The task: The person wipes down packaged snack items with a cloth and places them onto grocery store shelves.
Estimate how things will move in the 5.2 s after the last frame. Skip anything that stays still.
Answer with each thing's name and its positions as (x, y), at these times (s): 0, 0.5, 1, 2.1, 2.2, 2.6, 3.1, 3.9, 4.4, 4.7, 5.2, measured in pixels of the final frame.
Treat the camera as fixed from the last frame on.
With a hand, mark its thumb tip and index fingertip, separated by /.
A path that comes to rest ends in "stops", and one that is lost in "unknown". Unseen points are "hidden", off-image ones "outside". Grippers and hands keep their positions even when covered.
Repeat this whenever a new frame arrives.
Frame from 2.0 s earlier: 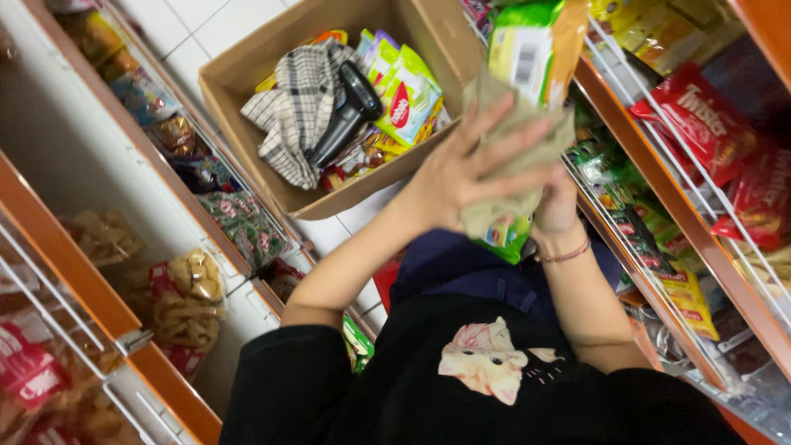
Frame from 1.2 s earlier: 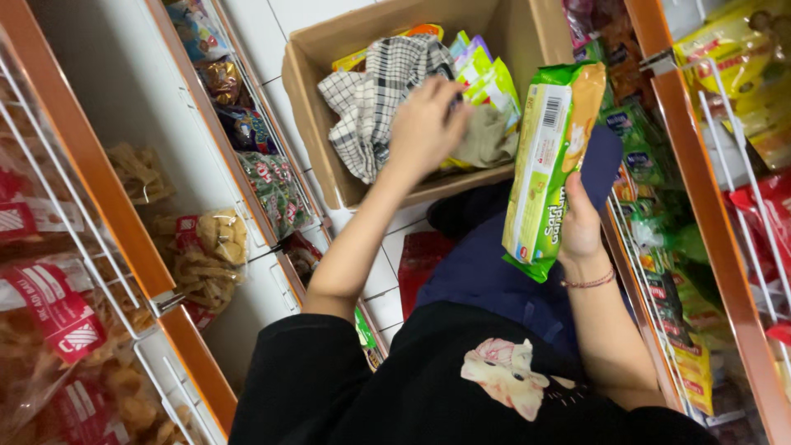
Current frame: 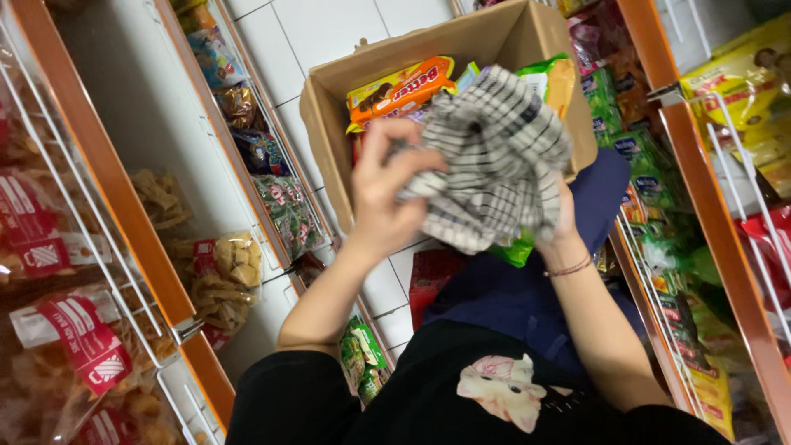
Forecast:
green Sari Gandum biscuit pack: (541, 124) (541, 208) (549, 193) (601, 101) (620, 103) (517, 221) (533, 163) (538, 186) (540, 171) (571, 182) (583, 193)
black and white checkered cloth: (492, 158) (602, 124) (665, 86) (585, 213) (580, 212) (602, 137) (566, 169) (370, 125) (383, 149) stops
black barcode scanner: (452, 132) (452, 132) (452, 132) (452, 132) (452, 132) (452, 132) (452, 132) (452, 132) (460, 125) (486, 129) (559, 190)
left hand: (423, 194)/(441, 162) (533, 176)/(551, 119) (568, 134)/(566, 67) (543, 241)/(546, 220) (552, 256)/(568, 231) (535, 190)/(568, 146) (536, 194)/(564, 181) (407, 144)/(399, 111) (447, 162)/(432, 134) (468, 166)/(464, 153) (513, 224)/(514, 191)
right hand: (548, 156)/(504, 145) (567, 181)/(537, 152) (567, 194)/(538, 165) (626, 158)/(636, 84) (657, 132)/(620, 83) (542, 189)/(520, 177) (557, 186)/(550, 154) (556, 176)/(512, 166) (564, 187)/(549, 148) (584, 206)/(567, 147) (587, 231)/(587, 160)

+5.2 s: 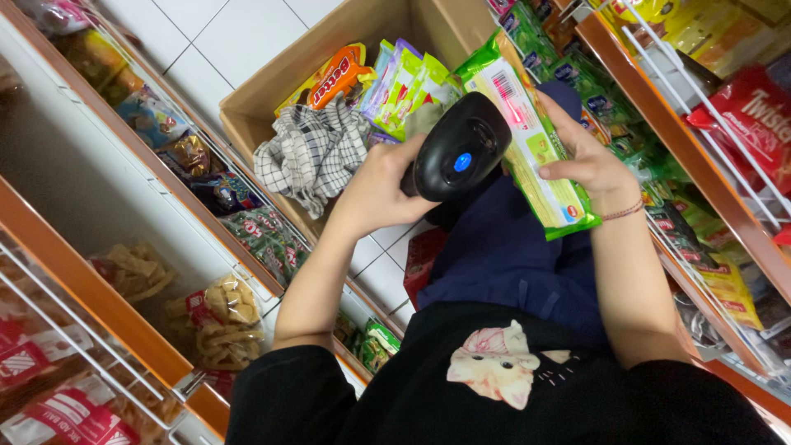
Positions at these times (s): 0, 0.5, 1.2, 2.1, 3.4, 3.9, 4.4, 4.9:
green Sari Gandum biscuit pack: (531, 136) (533, 128) (570, 192) outside outside outside outside outside
black barcode scanner: (455, 151) (399, 84) (358, 79) stops
left hand: (446, 191)/(439, 157) (401, 121)/(379, 74) (483, 191)/(513, 135) (777, 323)/outside outside outside outside outside
right hand: (543, 176)/(530, 99) (527, 171)/(539, 84) (558, 224)/(563, 166) outside outside outside outside outside

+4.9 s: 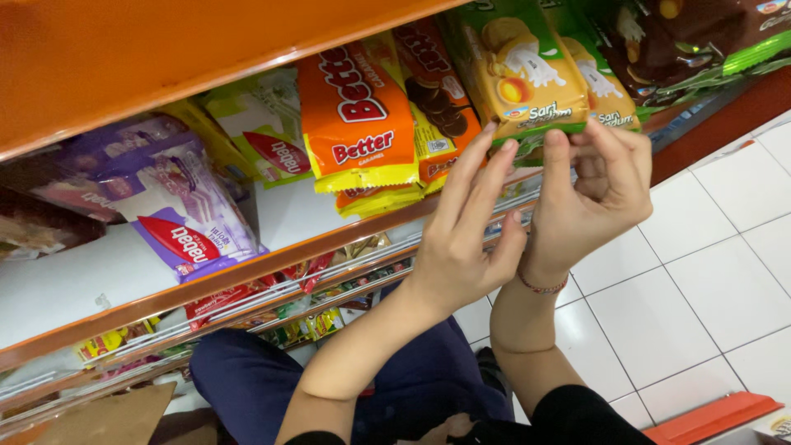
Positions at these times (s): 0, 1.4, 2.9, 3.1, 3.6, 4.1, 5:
left hand: (511, 212)/(503, 149) outside outside outside outside outside outside
right hand: (555, 130)/(587, 118) outside outside outside outside outside outside

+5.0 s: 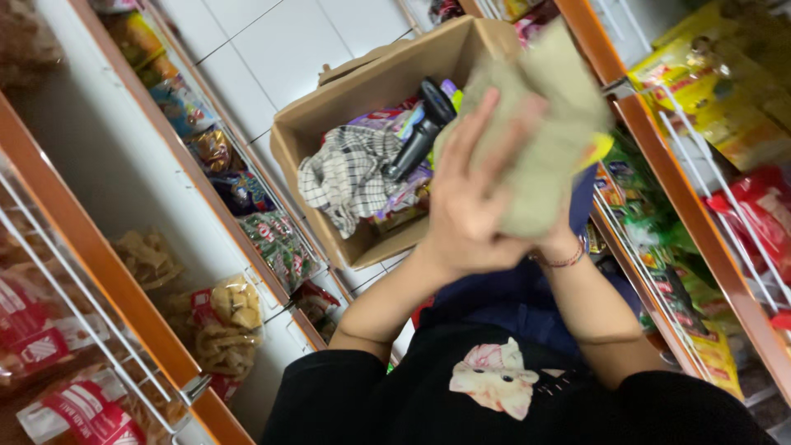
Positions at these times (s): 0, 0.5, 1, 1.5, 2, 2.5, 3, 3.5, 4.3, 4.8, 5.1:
orange Better biscuit packs: (575, 142) (600, 123) (657, 143) (619, 98) (543, 175) (525, 200) (525, 173) (486, 174) (491, 215) (497, 233) (578, 100)
olive green cloth: (538, 136) (627, 186) (545, 191) (674, 219) outside (664, 138) (463, 123) (479, 159) stops
black and white checkered cloth: (349, 176) (349, 176) (349, 176) (349, 176) (349, 176) (349, 176) (349, 176) (357, 141) (440, 136) (486, 144) (462, 204)
left hand: (552, 224)/(526, 174) (565, 264)/(557, 216) (492, 228)/(488, 173) (572, 271)/(563, 219) (553, 156)/(557, 85) (528, 177)/(528, 122) (480, 148)/(464, 126) (370, 160)/(388, 131) (464, 189)/(457, 132) (482, 203)/(482, 150) (456, 228)/(439, 185)
right hand: (544, 177)/(546, 113) (631, 137)/(612, 102) (723, 145)/(663, 90) (656, 119)/(608, 83) (575, 157)/(544, 138) (556, 166)/(525, 144) (552, 163)/(520, 145) (504, 161)/(476, 153) (500, 155)/(463, 139) (511, 153)/(486, 127) (613, 98)/(565, 68)

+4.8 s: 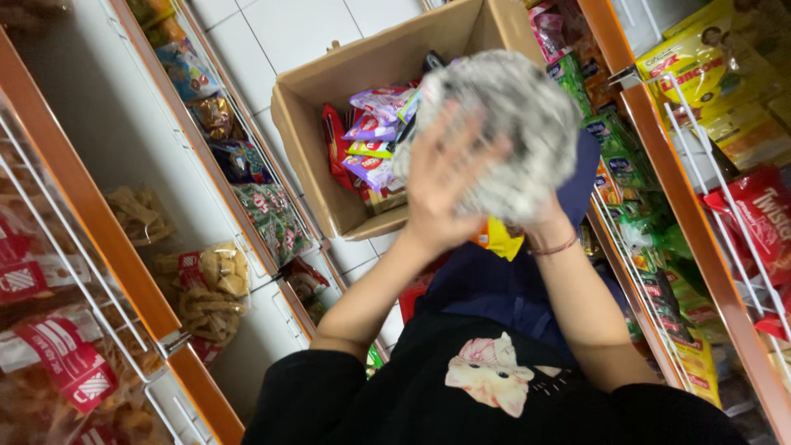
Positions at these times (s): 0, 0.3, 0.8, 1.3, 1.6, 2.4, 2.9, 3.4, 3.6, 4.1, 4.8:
orange Better biscuit packs: (499, 232) (596, 103) (585, 79) (540, 72) (482, 178) (528, 168) (521, 155) (511, 146) (512, 147) (513, 150) (585, 174)
black and white checkered cloth: (501, 136) (466, 199) (507, 174) (528, 148) (449, 85) (382, 155) stops
black barcode scanner: (433, 68) (433, 68) (433, 68) (433, 68) (439, 82) (449, 102) (425, 91) (479, 208) (476, 208) (427, 134) (411, 119)
left hand: (488, 200)/(494, 145) (458, 224)/(446, 178) (515, 211)/(490, 169) (502, 217)/(542, 149) (432, 95)/(428, 42) (454, 147)/(427, 113) (411, 135)/(423, 121) (472, 248)/(457, 212) (469, 247)/(455, 211) (431, 173)/(413, 122) (549, 173)/(533, 106)
right hand: (522, 152)/(498, 124) (633, 103)/(586, 68) (620, 108)/(599, 77) (545, 151)/(525, 110) (505, 171)/(491, 133) (573, 168)/(503, 149) (550, 175)/(538, 123) (528, 172)/(531, 115) (529, 171)/(532, 115) (501, 194)/(539, 128) (586, 242)/(653, 208)

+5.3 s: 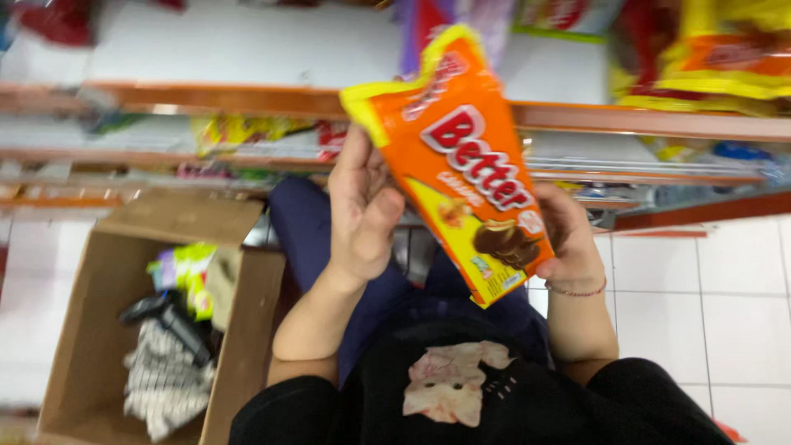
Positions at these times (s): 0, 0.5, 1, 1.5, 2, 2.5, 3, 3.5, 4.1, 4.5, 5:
orange Better biscuit packs: (460, 167) outside outside outside outside outside outside outside hidden hidden hidden
olive green cloth: (224, 284) (224, 284) (224, 284) (224, 284) (224, 284) (224, 284) (224, 284) (224, 284) (224, 284) (224, 284) (267, 237)
left hand: (394, 199)/(387, 106) (713, 101)/(763, 7) outside outside (748, 51)/outside (732, 40)/outside (718, 18)/outside (712, 56)/outside (351, 213)/(337, 201) (217, 284)/(189, 273) (236, 238)/(235, 240)
right hand: (542, 272)/(515, 176) outside outside outside outside outside outside outside (447, 159)/(457, 146) (281, 204)/(269, 198) (228, 220)/(219, 219)

